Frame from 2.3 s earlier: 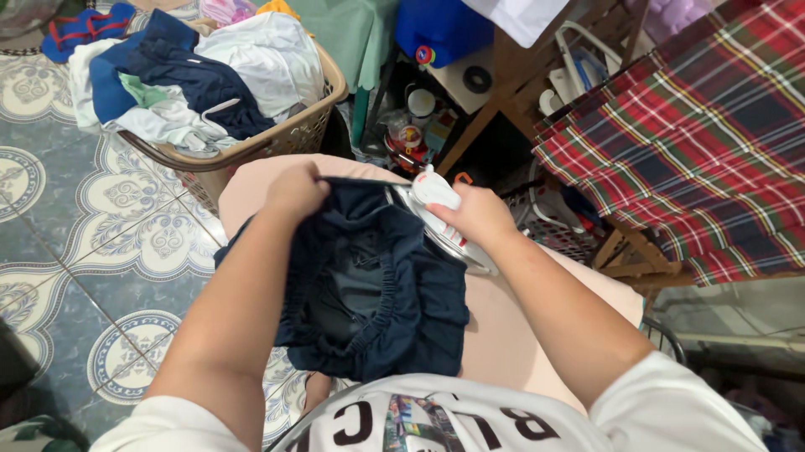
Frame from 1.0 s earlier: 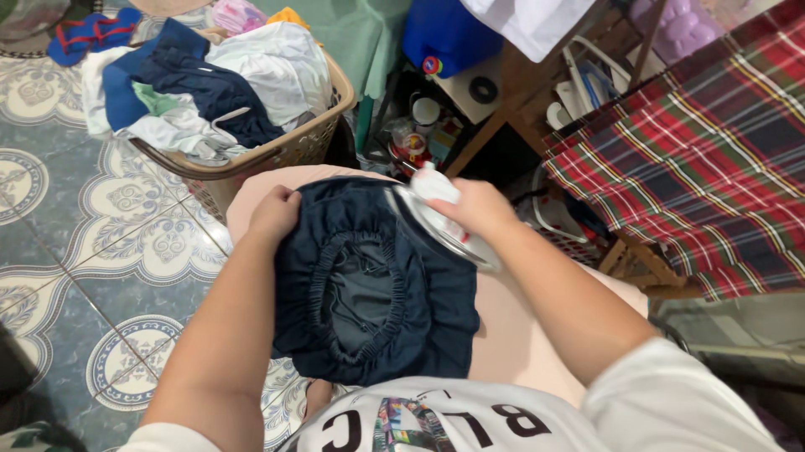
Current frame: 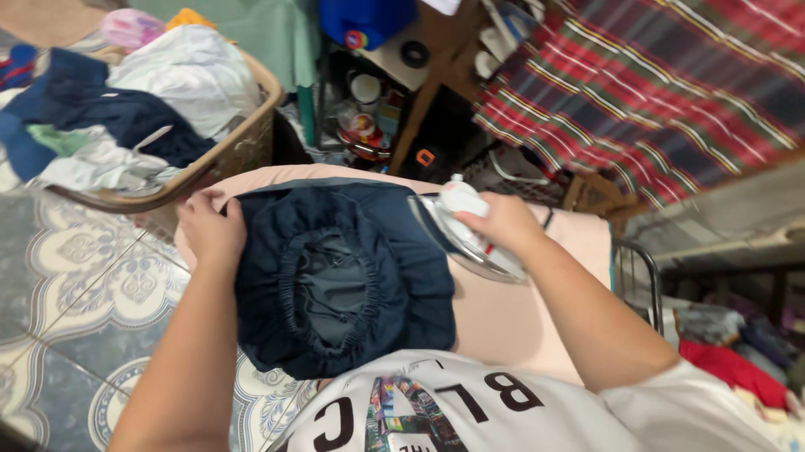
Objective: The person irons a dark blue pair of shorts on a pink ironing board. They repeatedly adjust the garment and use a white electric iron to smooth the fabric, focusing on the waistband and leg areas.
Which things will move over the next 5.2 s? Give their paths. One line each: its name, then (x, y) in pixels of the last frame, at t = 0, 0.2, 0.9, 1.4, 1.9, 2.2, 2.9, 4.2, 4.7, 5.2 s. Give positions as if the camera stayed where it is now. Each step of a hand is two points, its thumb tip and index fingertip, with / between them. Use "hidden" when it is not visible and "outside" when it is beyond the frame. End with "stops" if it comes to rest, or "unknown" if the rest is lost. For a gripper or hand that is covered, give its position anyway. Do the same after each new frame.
dark blue ruffled shorts: (340, 276) (361, 271) (441, 249) (448, 257) (442, 259) (486, 301) (442, 232) (444, 275) (451, 275) (436, 277)
white electric iron: (468, 230) (550, 265) (652, 334) (645, 324) (645, 317) (681, 323) stops
left hand: (231, 197)/(215, 193) (363, 241)/(348, 243) (447, 196)/(467, 180) (499, 192)/(486, 187) (471, 195)/(462, 189) (495, 247)/(521, 248) (416, 160)/(413, 156) (407, 276)/(410, 238) (417, 330)/(434, 301) (364, 232)/(355, 249)
right hand: (457, 217)/(474, 208) (540, 246)/(562, 247) (660, 297)/(676, 314) (654, 287)/(670, 306) (653, 281)/(676, 288) (606, 238)/(604, 229) (517, 218)/(509, 214) (468, 282)/(470, 241) (454, 326)/(452, 285) (531, 241)/(524, 247)

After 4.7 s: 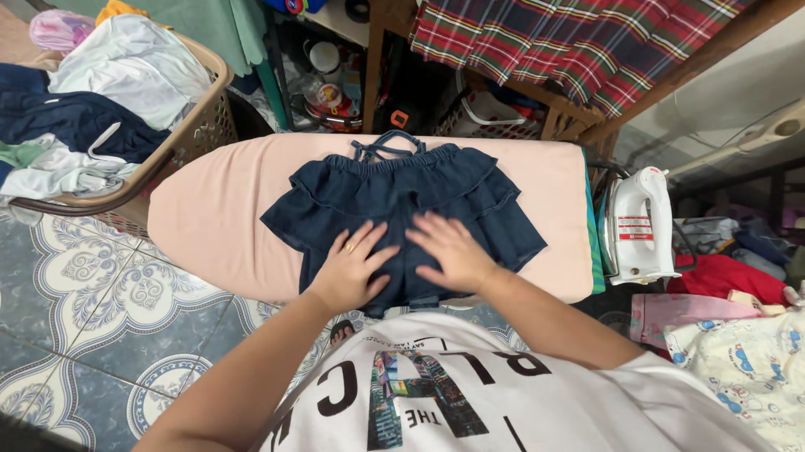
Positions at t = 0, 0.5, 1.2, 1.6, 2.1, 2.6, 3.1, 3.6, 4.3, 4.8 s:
dark blue ruffled shorts: (402, 220) (398, 228) (326, 90) (345, 180) (347, 185) (347, 187) (352, 181) stops
left hand: (385, 282)/(394, 250) (318, 198)/(314, 217) (165, 105)/(174, 92) (290, 246)/(271, 242) (316, 223)/(314, 224) (317, 270)/(304, 257) (363, 266)/(370, 253) (392, 281)/(386, 276) (418, 309)/(446, 260) (405, 262)/(424, 246)
right hand: (421, 271)/(411, 232) (492, 174)/(487, 183) (510, 73)/(503, 61) (465, 198)/(473, 193) (438, 180)/(424, 214) (469, 206)/(484, 203) (432, 248)/(426, 243) (479, 201)/(471, 200) (442, 139)/(428, 127) (454, 204)/(467, 169)

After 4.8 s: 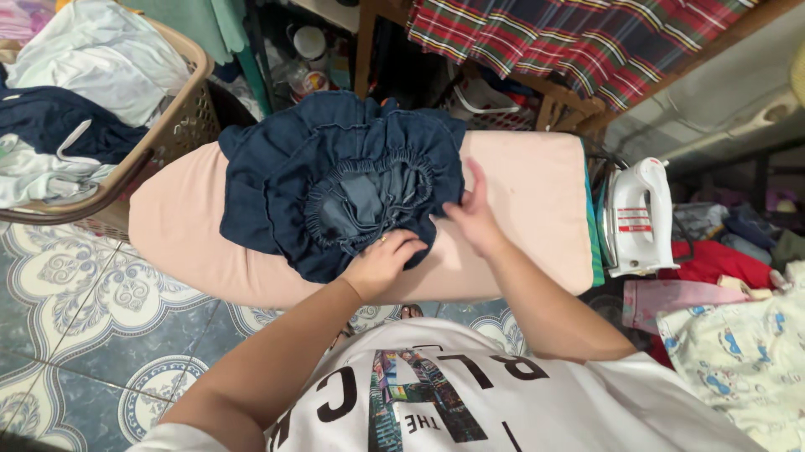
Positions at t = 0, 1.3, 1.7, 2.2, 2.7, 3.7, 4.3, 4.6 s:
dark blue ruffled shorts: (346, 186) (320, 201) (316, 212) (319, 205) (322, 205) (325, 203) (325, 202) (323, 195)
white electric iron: (638, 217) (626, 234) (611, 251) (462, 286) (462, 292) (445, 281) (482, 278) (500, 263)
left hand: (400, 262)/(420, 246) (410, 261)/(424, 229) (371, 285)/(378, 274) (362, 283)/(359, 264) (362, 291)/(359, 271) (361, 301)/(357, 290) (369, 296)/(370, 284) (388, 272)/(396, 258)
right hand: (449, 203)/(463, 166) (624, 205)/(627, 208) (606, 227)/(616, 215) (462, 267)/(472, 245) (465, 269)/(479, 245) (445, 271)/(456, 250) (481, 263)/(495, 244) (504, 244)/(519, 224)

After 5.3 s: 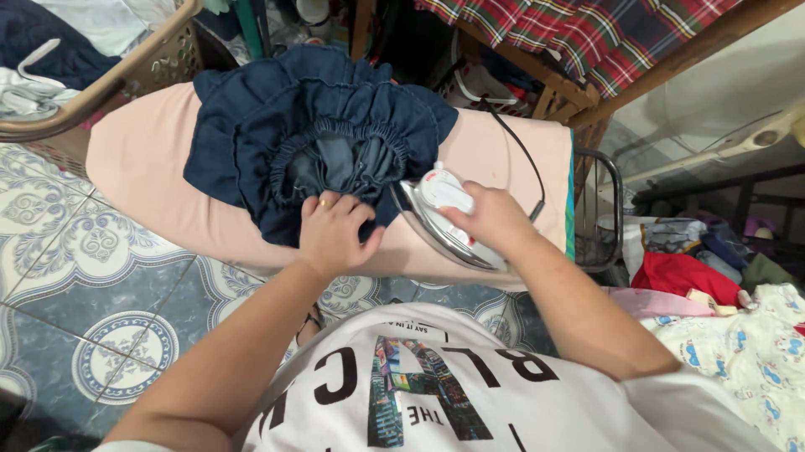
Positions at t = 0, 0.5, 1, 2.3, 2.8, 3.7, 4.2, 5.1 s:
dark blue ruffled shorts: (321, 144) (325, 144) (327, 141) (354, 130) (353, 135) (353, 142) (343, 146) (338, 149)
white electric iron: (450, 217) (465, 230) (453, 219) (539, 234) (480, 231) (462, 226) (424, 222) (392, 231)
left hand: (378, 230)/(368, 217) (375, 184)/(367, 174) (369, 194)/(363, 169) (405, 203)/(404, 195) (365, 236)/(376, 227) (379, 228)/(385, 201) (323, 229)/(297, 237) (275, 218)/(280, 203)
right hand: (443, 213)/(464, 191) (460, 223)/(480, 213) (446, 210)/(465, 195) (539, 220)/(555, 214) (476, 228)/(495, 216) (461, 225)/(480, 209) (425, 228)/(443, 208) (391, 239)/(406, 216)

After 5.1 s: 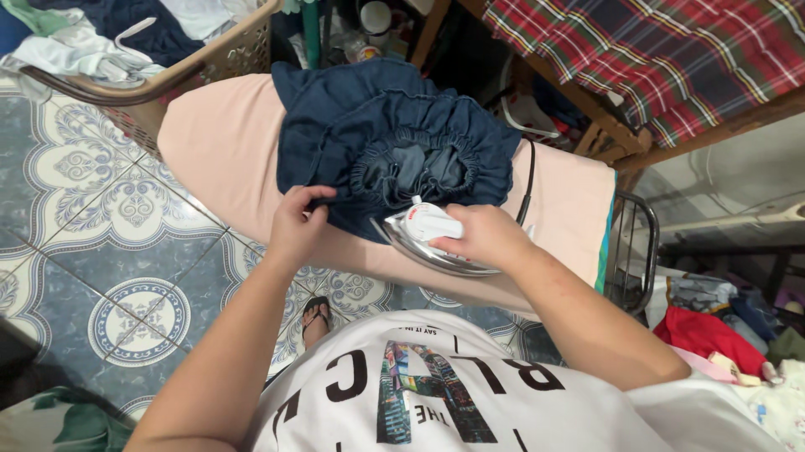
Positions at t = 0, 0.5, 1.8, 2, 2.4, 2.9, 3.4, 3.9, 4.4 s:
dark blue ruffled shorts: (390, 151) (398, 150) (399, 148) (393, 143) (398, 148) (405, 146) stops
white electric iron: (434, 237) (445, 235) (424, 231) (400, 231) (513, 250) (501, 240) (489, 244) (491, 236) (474, 242)
left hand: (321, 208)/(329, 195) (318, 214)/(323, 185) (302, 199)/(316, 187) (304, 201)/(312, 189) (374, 242)/(371, 226) (387, 250)/(392, 247) (389, 252)/(395, 249) (385, 250)/(392, 242) (356, 237)/(358, 225)
right hand: (432, 245)/(449, 225) (448, 241)/(466, 224) (417, 238)/(434, 219) (393, 237)/(413, 216) (507, 255)/(528, 241) (482, 244)/(500, 233) (471, 254)/(490, 240) (467, 238)/(486, 224) (461, 256)/(472, 237)

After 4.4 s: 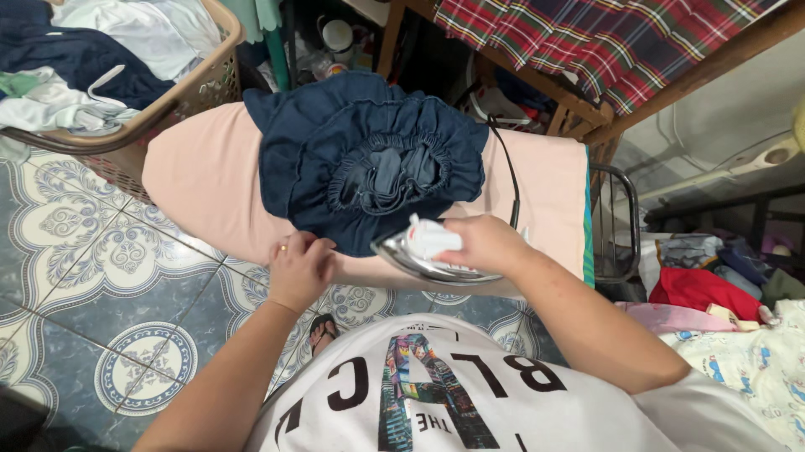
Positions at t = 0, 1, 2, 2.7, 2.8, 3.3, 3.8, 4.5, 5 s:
dark blue ruffled shorts: (369, 161) (364, 161) (341, 161) (352, 153) (327, 148) (204, 158) (377, 197) (361, 197) (233, 180)
white electric iron: (431, 251) (599, 248) (646, 220) stops
left hand: (331, 258)/(331, 247) (399, 242)/(404, 235) (286, 166)/(282, 161) (257, 122)/(252, 116) (205, 126)/(203, 104) (267, 3)/outside (460, 141)/(460, 123) (345, 142)/(345, 137) (179, 28)/(182, 11)
right hand: (435, 261)/(444, 241) (589, 225)/(608, 224) (635, 199)/(667, 200) (398, 119)/(401, 120) (381, 125)/(384, 126) (361, 231)/(350, 214) (454, 206)/(451, 198) (440, 173)/(433, 174) (341, 201)/(320, 187)

